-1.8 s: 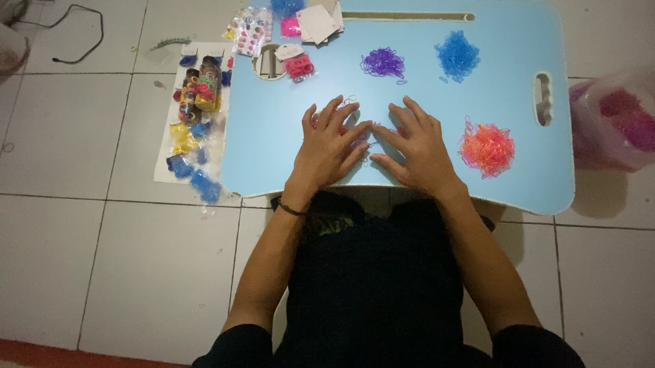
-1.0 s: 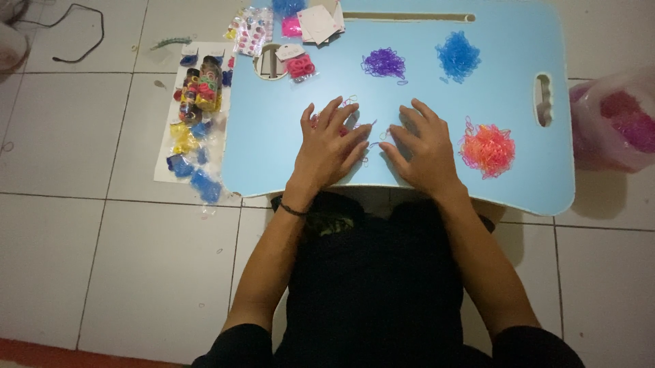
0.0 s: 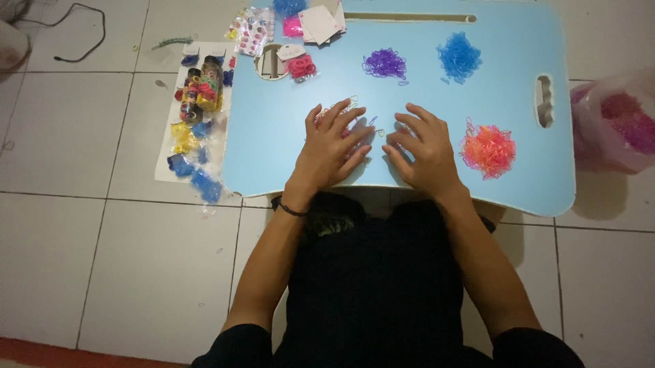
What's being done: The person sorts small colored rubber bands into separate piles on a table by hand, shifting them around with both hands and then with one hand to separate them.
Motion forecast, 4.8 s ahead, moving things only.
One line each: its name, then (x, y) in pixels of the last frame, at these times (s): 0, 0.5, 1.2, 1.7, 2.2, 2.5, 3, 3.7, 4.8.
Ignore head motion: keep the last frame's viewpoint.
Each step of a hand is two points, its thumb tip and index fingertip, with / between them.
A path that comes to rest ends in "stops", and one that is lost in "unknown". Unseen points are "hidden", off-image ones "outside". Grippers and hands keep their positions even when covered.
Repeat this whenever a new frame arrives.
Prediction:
left hand: (369, 148)/(375, 131) (369, 147)/(374, 129) (367, 145)/(369, 137) (368, 144)/(367, 139) (367, 144)/(364, 135) (361, 136)/(358, 128) (362, 140)/(362, 146) (360, 140)/(364, 137) (351, 131)/(352, 135)
right hand: (382, 144)/(387, 139) (381, 144)/(389, 144) (372, 157)/(371, 139) (374, 155)/(376, 138) (373, 152)/(379, 125) (371, 157)/(376, 130) (367, 165)/(368, 142) (367, 163)/(372, 146) (366, 168)/(365, 154)

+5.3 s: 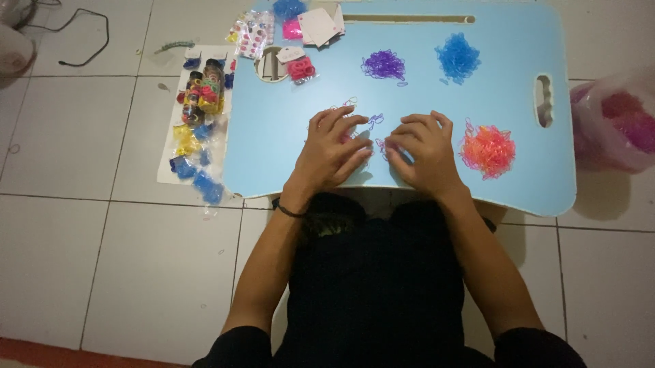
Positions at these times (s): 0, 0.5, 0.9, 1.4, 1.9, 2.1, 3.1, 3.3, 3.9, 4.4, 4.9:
small bunch of pink and orange rubber bands: (394, 147) (401, 138) (395, 147) hidden hidden hidden hidden hidden (426, 140) (442, 143) (464, 148)
left hand: (370, 151)/(372, 142) (377, 168)/(381, 154) (372, 158)/(375, 147) (374, 160)/(378, 151) (373, 161)/(378, 154) (373, 160)/(378, 153) (372, 160)/(376, 153) (367, 153)/(373, 141) (353, 134)/(358, 123) (354, 130)/(359, 119) (350, 129)/(356, 116)
right hand: (384, 148)/(387, 142) (386, 147)/(379, 147) (399, 142)/(386, 141) (381, 151)/(381, 145) (381, 151)/(382, 148) (383, 148)/(384, 148) (383, 147)/(389, 145) (382, 116)/(386, 115) (407, 159)/(401, 154) (417, 145)/(414, 134) (370, 143)/(391, 101)

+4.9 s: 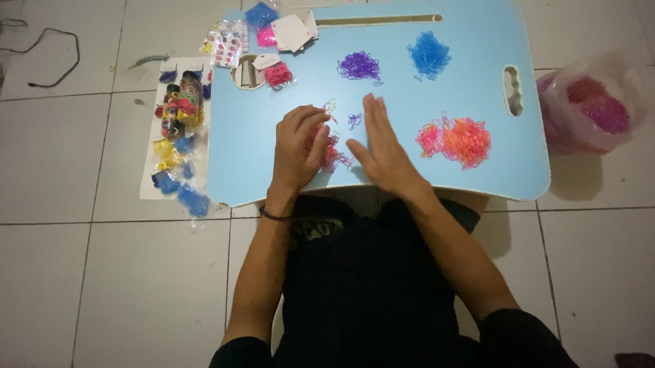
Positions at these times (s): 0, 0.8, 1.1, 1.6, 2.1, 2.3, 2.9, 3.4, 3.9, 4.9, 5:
pile of mixed-color rubber bands: (323, 146) (303, 138) (300, 136) (306, 143) (306, 143) (306, 143) (307, 143) (324, 144) (342, 146) (342, 138) (342, 139)
small bunch of purple rubber bands: (354, 121) (354, 121) (354, 121) (356, 96) (357, 74) (364, 83) hidden hidden hidden hidden hidden
left hand: (326, 128)/(331, 115) (273, 113)/(280, 98) (270, 113)/(275, 97) (274, 112)/(281, 99) (276, 117)/(278, 102) (273, 114)/(279, 99) (271, 111)/(279, 98) (308, 119)/(308, 105) (354, 150)/(342, 105) (354, 149)/(354, 118) (343, 145)/(346, 120)
right hand: (347, 140)/(364, 98) (303, 174)/(323, 121) (292, 153)/(311, 93) (308, 144)/(310, 110) (338, 117)/(352, 75) (337, 151)/(354, 114) (306, 119)/(307, 91) (307, 144)/(298, 118) (369, 162)/(385, 106) (373, 131)/(374, 105) (371, 134)/(371, 113)

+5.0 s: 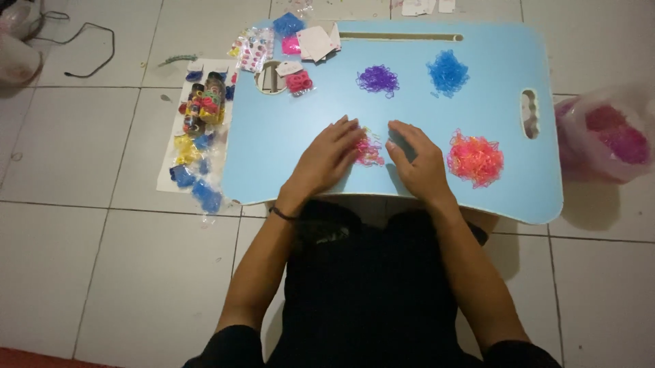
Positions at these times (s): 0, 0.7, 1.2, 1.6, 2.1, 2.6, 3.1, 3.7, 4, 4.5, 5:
left hand: (359, 154)/(365, 130) (403, 171)/(408, 139) (362, 158)/(359, 124) (370, 145)/(369, 113) (342, 146)/(338, 127) (396, 150)/(395, 118) (364, 160)/(355, 123) (384, 141)/(376, 110) (377, 149)/(378, 121) (379, 138)/(377, 118) (385, 119)/(382, 114)
right hand: (388, 145)/(390, 125) (415, 129)/(415, 111) (414, 129)/(412, 113) (379, 154)/(383, 133) (377, 154)/(383, 131) (396, 143)/(407, 115) (391, 146)/(395, 126) (393, 142)/(397, 125) (397, 141)/(401, 123) (392, 143)/(397, 125) (391, 143)/(396, 126)

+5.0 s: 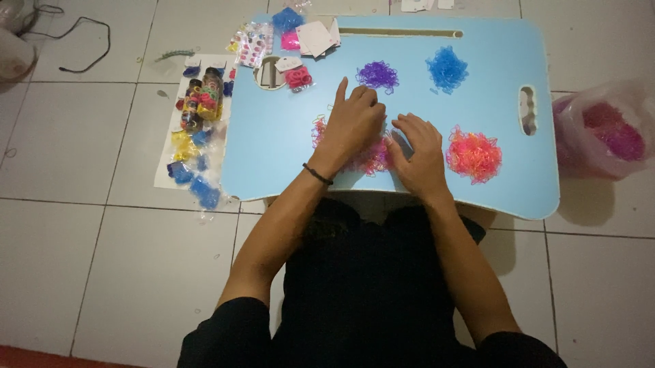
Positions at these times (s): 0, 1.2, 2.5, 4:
left hand: (382, 116)/(378, 111) (349, 144)/(351, 135) (340, 118)/(342, 112) (362, 116)/(359, 110)

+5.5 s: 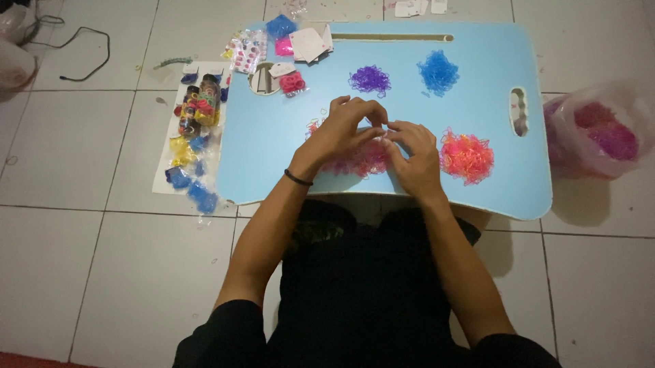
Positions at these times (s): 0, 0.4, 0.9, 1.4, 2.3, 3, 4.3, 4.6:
pile of mixed-color rubber bands: (351, 154) (351, 154) (351, 154) (351, 154) (351, 154) (351, 154) (352, 138) (352, 139)
few loose purple rubber bands: hidden (378, 114) (377, 117) (377, 117) (376, 92) hidden hidden hidden
left hand: (383, 134)/(383, 124) (376, 116)/(376, 108) (360, 122)/(362, 117) (351, 127)/(369, 113) (363, 124)/(377, 92) (368, 141)/(380, 118) (371, 155)/(376, 140) (374, 157)/(378, 136)
right hand: (384, 140)/(383, 141) (385, 138)/(384, 139) (381, 136)/(392, 115) (392, 137)/(393, 118) (398, 137)/(396, 120) (406, 133)/(404, 117) (393, 145)/(385, 132) (394, 147)/(384, 135)

